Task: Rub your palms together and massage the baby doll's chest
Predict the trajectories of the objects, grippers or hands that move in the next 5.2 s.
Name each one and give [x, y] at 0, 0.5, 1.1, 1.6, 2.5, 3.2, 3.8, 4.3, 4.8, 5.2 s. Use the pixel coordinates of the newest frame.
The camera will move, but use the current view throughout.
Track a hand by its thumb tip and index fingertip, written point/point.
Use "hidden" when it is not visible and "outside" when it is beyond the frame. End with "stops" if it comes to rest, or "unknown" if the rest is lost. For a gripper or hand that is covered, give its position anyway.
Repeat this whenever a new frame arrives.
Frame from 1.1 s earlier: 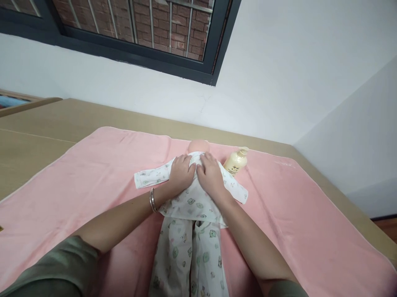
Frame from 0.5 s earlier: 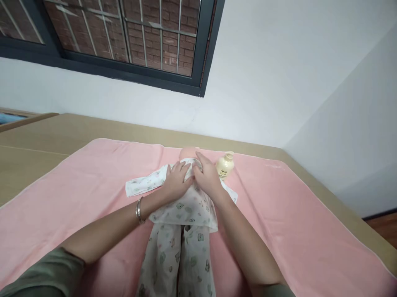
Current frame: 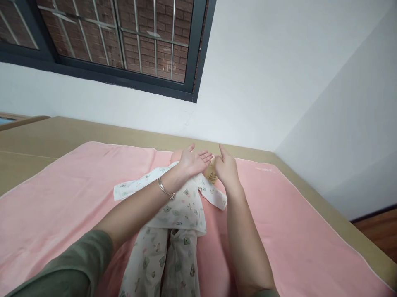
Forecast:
left hand: [197, 144]/[208, 150] [196, 150]/[209, 153] [173, 152]/[181, 145] [176, 169]/[183, 152] [159, 165]/[168, 148] [170, 173]/[184, 158] [131, 138]/[148, 126] [171, 159]/[173, 155] [166, 161]/[172, 162] [167, 162]/[173, 163]
right hand: [218, 156]/[215, 146] [212, 157]/[208, 160] [166, 160]/[172, 145] [178, 167]/[178, 149] [150, 192]/[157, 159] [176, 170]/[181, 148] [143, 208]/[157, 156] [175, 175]/[169, 164] [172, 176]/[174, 166] [172, 178]/[176, 167]

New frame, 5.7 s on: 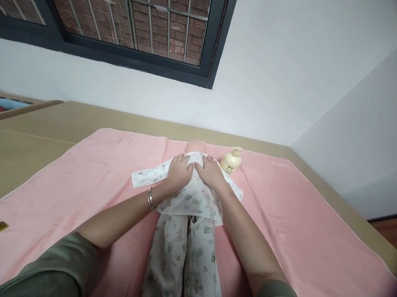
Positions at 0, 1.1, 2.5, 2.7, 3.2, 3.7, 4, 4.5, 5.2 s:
left hand: [190, 162]/[190, 157] [192, 167]/[189, 160] [192, 163]/[191, 161] [195, 169]/[191, 159] [193, 166]/[188, 163] [190, 160]/[187, 164] [195, 170]/[193, 161] [191, 163]/[187, 162] [192, 161]/[184, 162]
right hand: [196, 161]/[203, 155] [198, 161]/[199, 161] [198, 165]/[198, 170] [199, 160]/[200, 164] [199, 163]/[199, 165] [193, 167]/[197, 161] [200, 160]/[201, 159] [201, 161]/[203, 162] [196, 162]/[200, 169]

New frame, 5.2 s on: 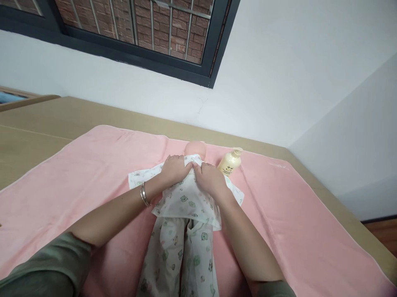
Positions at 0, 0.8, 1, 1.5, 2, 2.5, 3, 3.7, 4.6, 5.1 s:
baby doll in white patterned pajamas: [189, 197] [190, 197] [190, 197] [190, 197] [188, 196] [189, 197] [189, 198] [188, 197] [188, 207] [188, 203]
left hand: [191, 160]/[183, 161] [190, 166]/[188, 163] [191, 168]/[190, 164] [195, 172]/[193, 166] [191, 162]/[186, 163] [192, 165]/[187, 164] [180, 154]/[180, 157] [181, 152]/[182, 151] [192, 160]/[195, 152] [203, 147]/[207, 152]
right hand: [195, 161]/[199, 169] [197, 163]/[199, 166] [197, 162]/[200, 164] [199, 160]/[201, 165] [196, 166]/[196, 166] [201, 161]/[202, 166] [189, 164]/[191, 154] [185, 174]/[186, 160] [184, 236]/[175, 215] [181, 237]/[178, 214]

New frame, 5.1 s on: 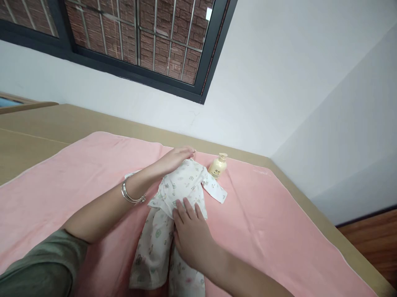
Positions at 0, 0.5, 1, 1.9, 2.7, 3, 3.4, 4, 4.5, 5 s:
left hand: [193, 149]/[197, 154] [204, 138]/[214, 149] [204, 142]/[216, 148] [209, 190]/[224, 161] unknown
right hand: [172, 230]/[170, 210] [221, 159]/[224, 148] [217, 161]/[218, 153] [238, 161]/[226, 132] [203, 177]/[225, 142] [140, 228]/[172, 162] [151, 217]/[169, 169] [181, 169]/[176, 162] [179, 171]/[176, 161] [180, 173]/[179, 162]

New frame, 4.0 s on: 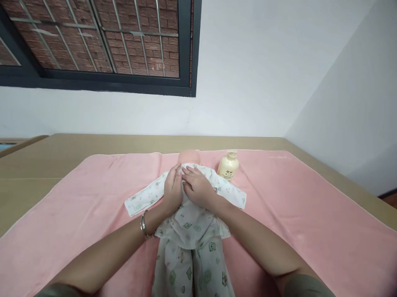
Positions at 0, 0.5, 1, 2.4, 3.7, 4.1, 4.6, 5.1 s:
left hand: [180, 170]/[182, 163] [181, 172]/[184, 163] [183, 172]/[185, 164] [187, 182]/[184, 170] [191, 183]/[187, 171] [184, 173]/[183, 168] [184, 173]/[182, 172] [185, 175]/[184, 173]
right hand: [186, 181]/[179, 173] [185, 185]/[179, 173] [186, 186]/[182, 173] [192, 179]/[194, 165] [196, 170]/[197, 165] [191, 178]/[194, 168] [190, 180]/[194, 170] [193, 177]/[196, 170]

